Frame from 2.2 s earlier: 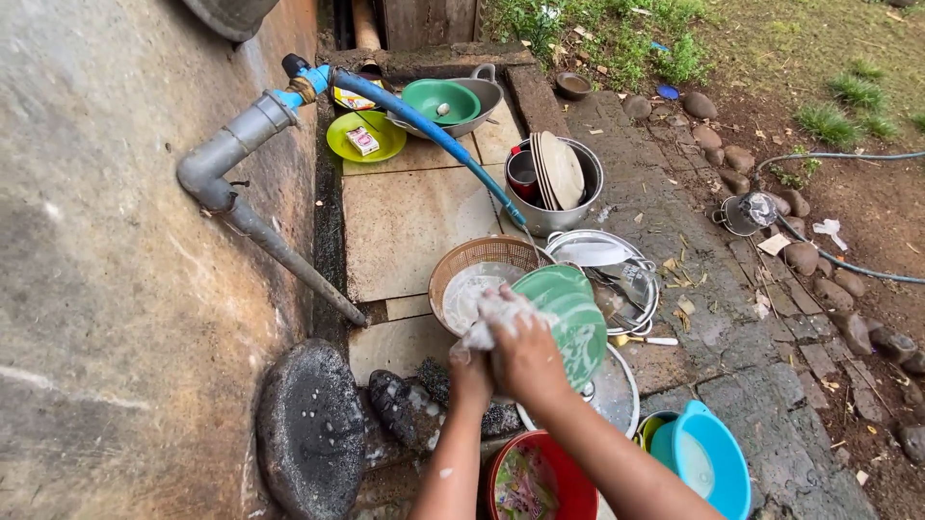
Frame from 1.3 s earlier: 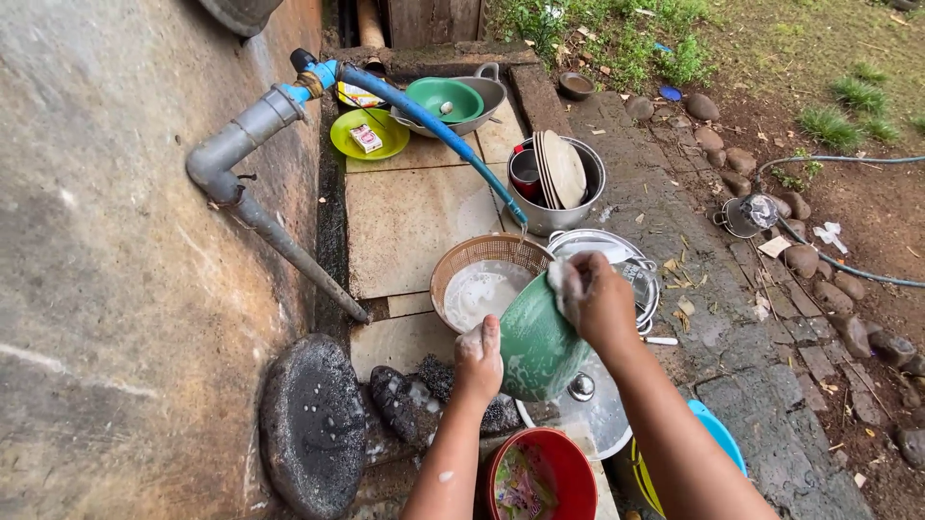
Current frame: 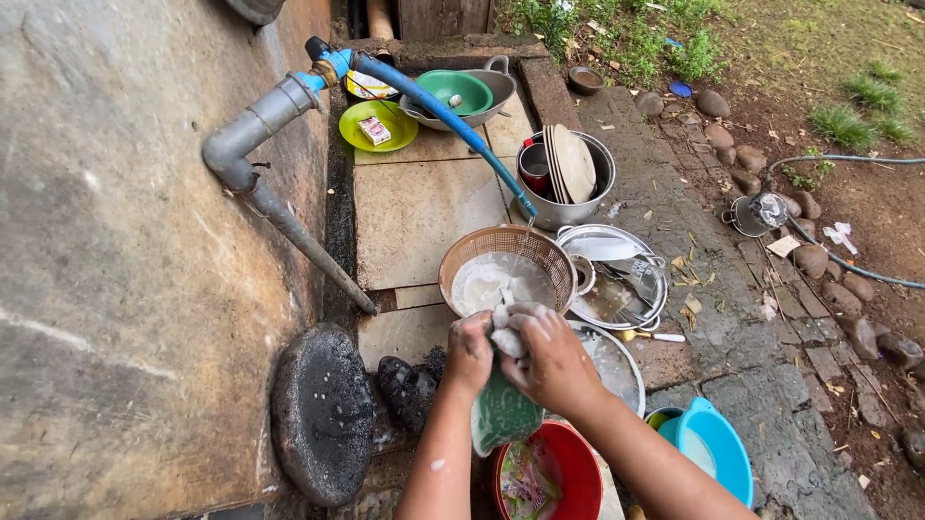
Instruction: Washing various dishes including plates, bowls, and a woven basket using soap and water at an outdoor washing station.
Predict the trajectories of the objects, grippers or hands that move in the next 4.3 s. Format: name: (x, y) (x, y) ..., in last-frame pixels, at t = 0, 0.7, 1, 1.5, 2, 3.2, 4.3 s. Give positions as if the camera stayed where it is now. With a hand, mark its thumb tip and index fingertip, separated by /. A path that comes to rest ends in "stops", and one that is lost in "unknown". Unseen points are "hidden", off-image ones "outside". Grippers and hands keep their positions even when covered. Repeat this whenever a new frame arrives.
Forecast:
large green plastic basin: (504, 404) (529, 355) (545, 326) (566, 367) (540, 331) (516, 293) (506, 284)
soapy sponge: (507, 335) (536, 312) (613, 262) (523, 331) (582, 279) (529, 319) (588, 266)
left hand: (472, 322)/(510, 321) (517, 320)/(518, 324) (498, 321)/(505, 325) (505, 321)/(521, 343) (495, 325)/(501, 327) (458, 303)/(474, 309) (440, 304)/(458, 302)
right hand: (502, 352)/(507, 323) (536, 326)/(537, 297) (594, 268)/(594, 249) (538, 327)/(524, 309) (568, 298)/(567, 274) (524, 336)/(518, 320) (585, 260)/(588, 245)

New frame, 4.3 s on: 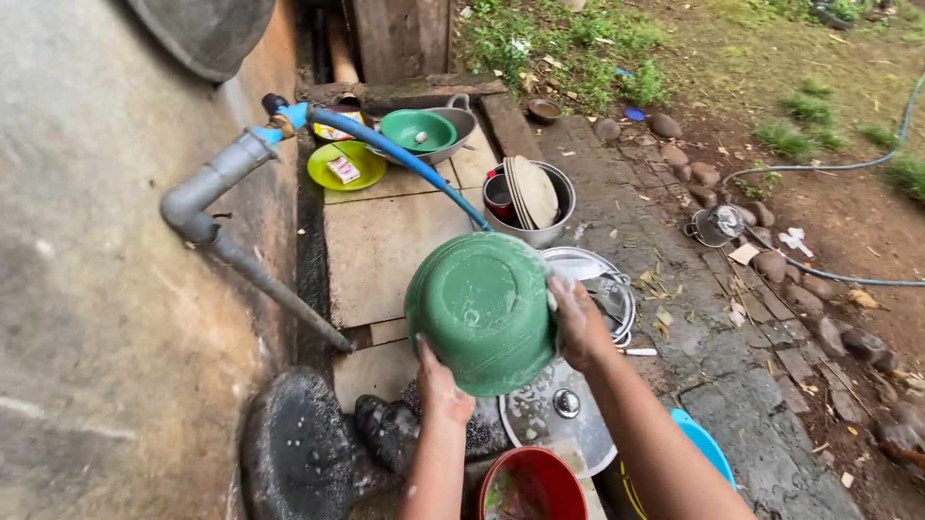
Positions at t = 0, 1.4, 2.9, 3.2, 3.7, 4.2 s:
large green plastic basin: (481, 311) (475, 306) (494, 296) (490, 301) (465, 297) (494, 300)
soapy sponge: (558, 287) (478, 363) (478, 353) (480, 346) (476, 345) (516, 306)
left hand: (417, 335)/(436, 332) (467, 365)/(465, 362) (471, 359)/(465, 346) (442, 363)/(425, 349) (462, 353)/(471, 351) (455, 368)/(453, 365)
right hand: (554, 282)/(557, 267) (474, 368)/(480, 360) (477, 380)/(473, 354) (494, 376)/(484, 360) (477, 374)/(475, 359) (498, 336)/(497, 308)

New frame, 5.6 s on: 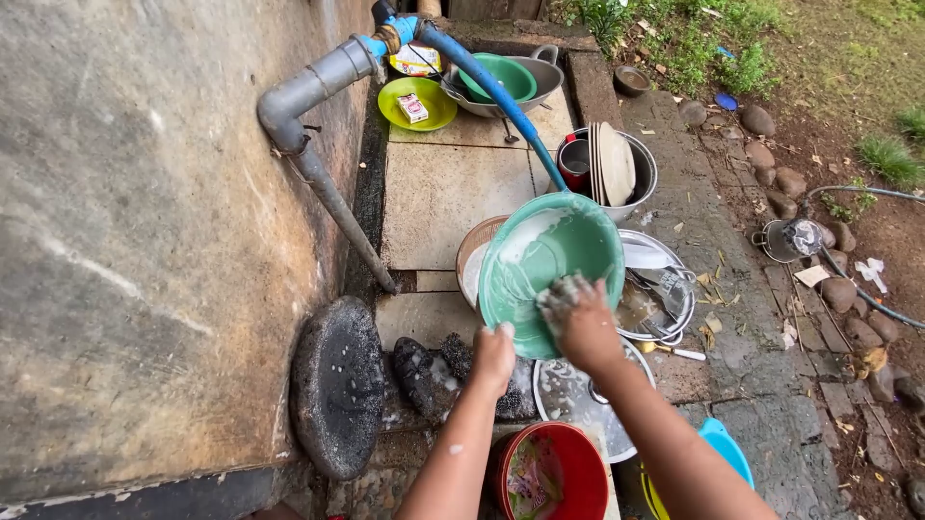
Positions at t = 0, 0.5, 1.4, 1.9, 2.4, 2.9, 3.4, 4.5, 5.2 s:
large green plastic basin: (549, 272) (533, 263) (516, 252) (541, 278) (558, 288) (576, 300) (566, 301) (599, 301) (562, 345)
soapy sponge: (567, 296) (514, 311) (533, 286) (532, 328) (565, 323) (591, 275) (525, 311) (559, 269) (590, 273)
left hand: (500, 332)/(503, 330) (486, 329)/(484, 318) (507, 326)/(507, 321) (506, 341)/(498, 328) (512, 344)/(501, 332) (521, 353)/(514, 341) (548, 342)/(526, 297) (539, 354)/(538, 344) (504, 359)/(508, 319)
right hand: (537, 316)/(538, 314) (521, 325)/(506, 306) (534, 316)/(522, 287) (534, 337)/(534, 331) (567, 326)/(575, 321) (587, 293)/(589, 282) (525, 332)/(519, 299) (557, 291)/(562, 270) (576, 267)/(592, 262)

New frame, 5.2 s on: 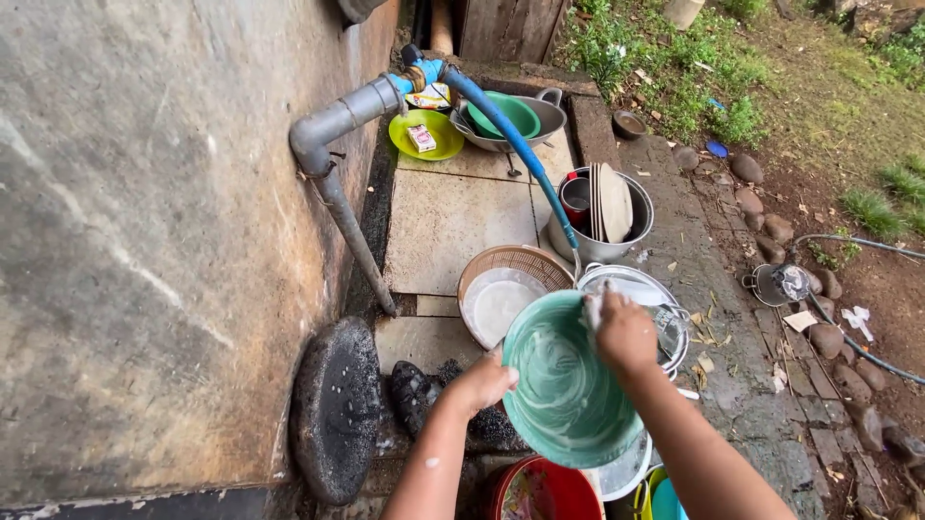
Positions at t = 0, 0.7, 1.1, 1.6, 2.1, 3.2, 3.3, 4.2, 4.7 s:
large green plastic basin: (571, 378) (578, 384) (575, 408) (573, 383) (593, 400) (621, 410) (601, 410) (550, 328) (544, 332)
soapy sponge: (597, 308) (614, 333) (594, 324) (632, 338) (647, 357) (546, 360) (569, 333) (618, 348) (520, 395)
left hand: (514, 390)/(517, 350) (533, 383)/(530, 350) (546, 381)/(550, 352) (531, 371)/(541, 341) (543, 387)/(546, 348) (560, 379)/(561, 362) (546, 372)/(548, 352) (493, 335)/(471, 321) (483, 357)/(458, 336)
right hand: (584, 302)/(599, 297) (626, 310)/(626, 312) (589, 326)/(594, 334) (627, 310)/(627, 333) (647, 332)/(650, 334) (539, 343)/(555, 341) (570, 322)/(582, 316) (612, 323)/(634, 334) (513, 394)/(512, 375)

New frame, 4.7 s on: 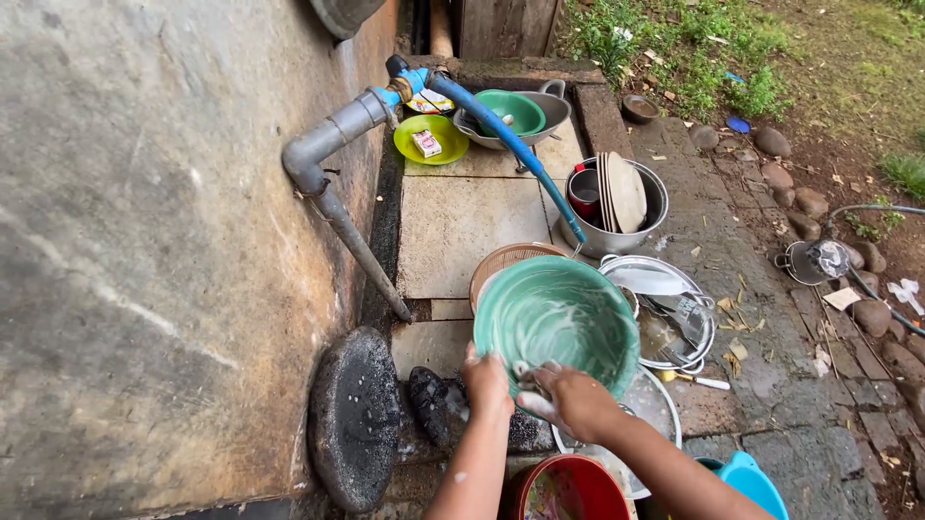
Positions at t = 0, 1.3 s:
large green plastic basin: (555, 331) (538, 285)
blue tap hose: (515, 142) (502, 126)
left hand: (494, 361)/(468, 340) (467, 84)/(400, 80)
right hand: (525, 397)/(525, 377) (500, 168)/(520, 167)

